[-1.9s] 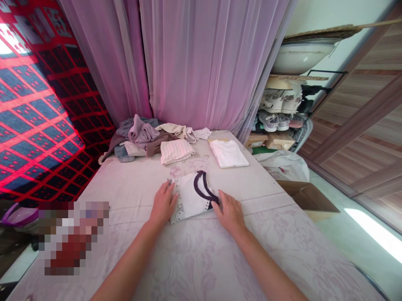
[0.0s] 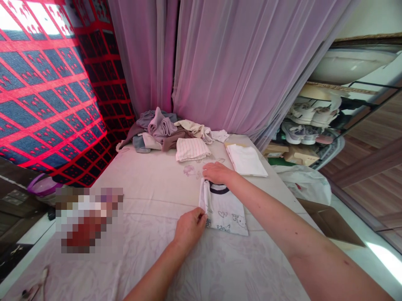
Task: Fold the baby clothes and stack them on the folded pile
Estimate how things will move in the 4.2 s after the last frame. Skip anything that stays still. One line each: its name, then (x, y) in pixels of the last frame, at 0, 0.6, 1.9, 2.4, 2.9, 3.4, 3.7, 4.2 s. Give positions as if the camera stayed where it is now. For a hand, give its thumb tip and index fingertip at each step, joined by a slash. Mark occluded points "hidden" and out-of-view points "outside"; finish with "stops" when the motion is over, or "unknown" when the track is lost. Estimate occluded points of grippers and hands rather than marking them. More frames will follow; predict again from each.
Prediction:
left hand: (204, 215)/(205, 218) (202, 218)/(208, 210) (208, 219)/(210, 206) (217, 196)/(209, 180) (216, 199)/(214, 186) (214, 204)/(214, 193) (213, 217)/(211, 198) (198, 203)/(197, 201)
right hand: (207, 176)/(206, 180) (206, 176)/(204, 178) (205, 190)/(199, 182) (233, 182)/(234, 178) (232, 192)/(229, 182) (225, 203)/(221, 195) (219, 207)/(219, 195) (242, 199)/(242, 190)

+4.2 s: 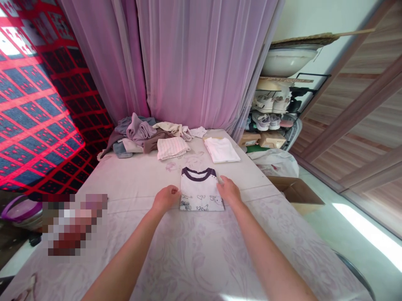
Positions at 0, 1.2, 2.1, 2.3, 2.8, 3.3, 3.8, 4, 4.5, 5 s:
white printed shirt with dark collar: (200, 191) (188, 169) (182, 184) (181, 184) (183, 184) stops
left hand: (180, 193)/(179, 192) (176, 171)/(174, 162) (176, 195)/(174, 183) (175, 184)/(170, 172) (179, 182)/(172, 168) (180, 197)/(178, 183) (166, 199)/(168, 191) (177, 209)/(180, 196) (176, 208)/(179, 196) (191, 183)/(197, 179)
right hand: (218, 183)/(219, 177) (203, 171)/(202, 155) (187, 188)/(187, 180) (188, 178)/(188, 169) (188, 177)/(188, 169) (186, 189)/(187, 181) (213, 195)/(207, 191) (207, 196)/(205, 193) (203, 195)/(203, 185) (196, 200)/(193, 189)

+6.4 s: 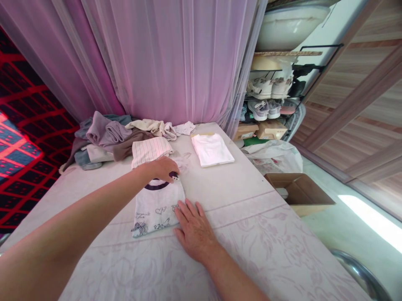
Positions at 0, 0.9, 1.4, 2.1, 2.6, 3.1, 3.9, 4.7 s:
left hand: (172, 180)/(178, 176) (174, 173)/(173, 173) (177, 172)/(178, 168) (183, 186)/(182, 173) (181, 186)/(182, 175) (155, 221)/(156, 201) (155, 229)/(154, 209) (157, 228)/(152, 208)
right hand: (174, 229)/(174, 209) (173, 229)/(173, 209) (173, 230)/(172, 209) (175, 233)/(170, 216) (179, 237)/(171, 223) (179, 233)/(175, 222) (143, 185)/(140, 189) (140, 185)/(143, 183)

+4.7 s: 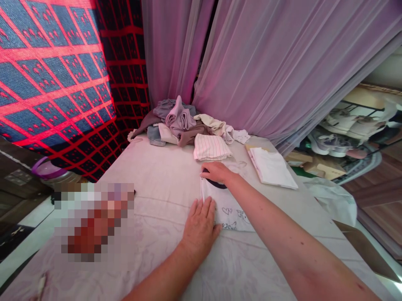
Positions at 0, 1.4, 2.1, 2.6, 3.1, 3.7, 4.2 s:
white printed shirt with dark collar: (224, 204) (224, 201) (222, 201) (218, 198) (222, 199) (223, 201) (226, 197)
left hand: (220, 225)/(214, 203) (224, 227)/(219, 207) (224, 227)/(220, 207) (222, 225)/(218, 204) (209, 209)/(203, 194) (202, 205)/(198, 202) (210, 201)/(207, 193)
right hand: (202, 175)/(202, 174) (204, 173)/(201, 173) (201, 177)/(198, 174) (220, 186)/(218, 175) (242, 196)/(240, 188) (239, 209)/(245, 214) unknown

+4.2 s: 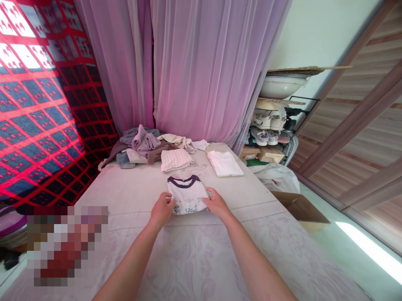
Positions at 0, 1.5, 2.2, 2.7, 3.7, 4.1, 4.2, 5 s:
white printed shirt with dark collar: (188, 195) (229, 162) (229, 143) (227, 161) stops
left hand: (174, 201)/(172, 196) (225, 164)/(223, 159) (225, 149)/(220, 144) (224, 168)/(218, 161) (201, 173)/(200, 168) (191, 175)/(188, 171) stops

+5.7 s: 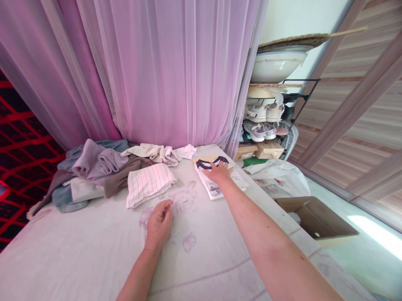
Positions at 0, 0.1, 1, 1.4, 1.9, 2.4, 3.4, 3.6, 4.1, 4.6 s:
cream patterned baby garment: (145, 151) (145, 151) (145, 151) (145, 151) (145, 151) (145, 151) (146, 151) (151, 147) (145, 195) (149, 192)
left hand: (169, 210)/(171, 204) (169, 210)/(172, 204) (167, 213)/(173, 208) (167, 215)/(174, 209) (172, 217)/(178, 213) (170, 217)/(176, 211) (165, 164)/(163, 158) (146, 141)/(143, 134) (124, 202)/(122, 200) (131, 223)/(113, 212)
right hand: (202, 169)/(211, 162) (201, 172)/(207, 164) (208, 224)/(203, 219) (208, 222)/(204, 218) (206, 214)/(203, 209) (205, 208)/(201, 205) (199, 210)/(193, 208) (199, 210)/(193, 208) (196, 212)/(192, 208) (174, 228)/(167, 215)

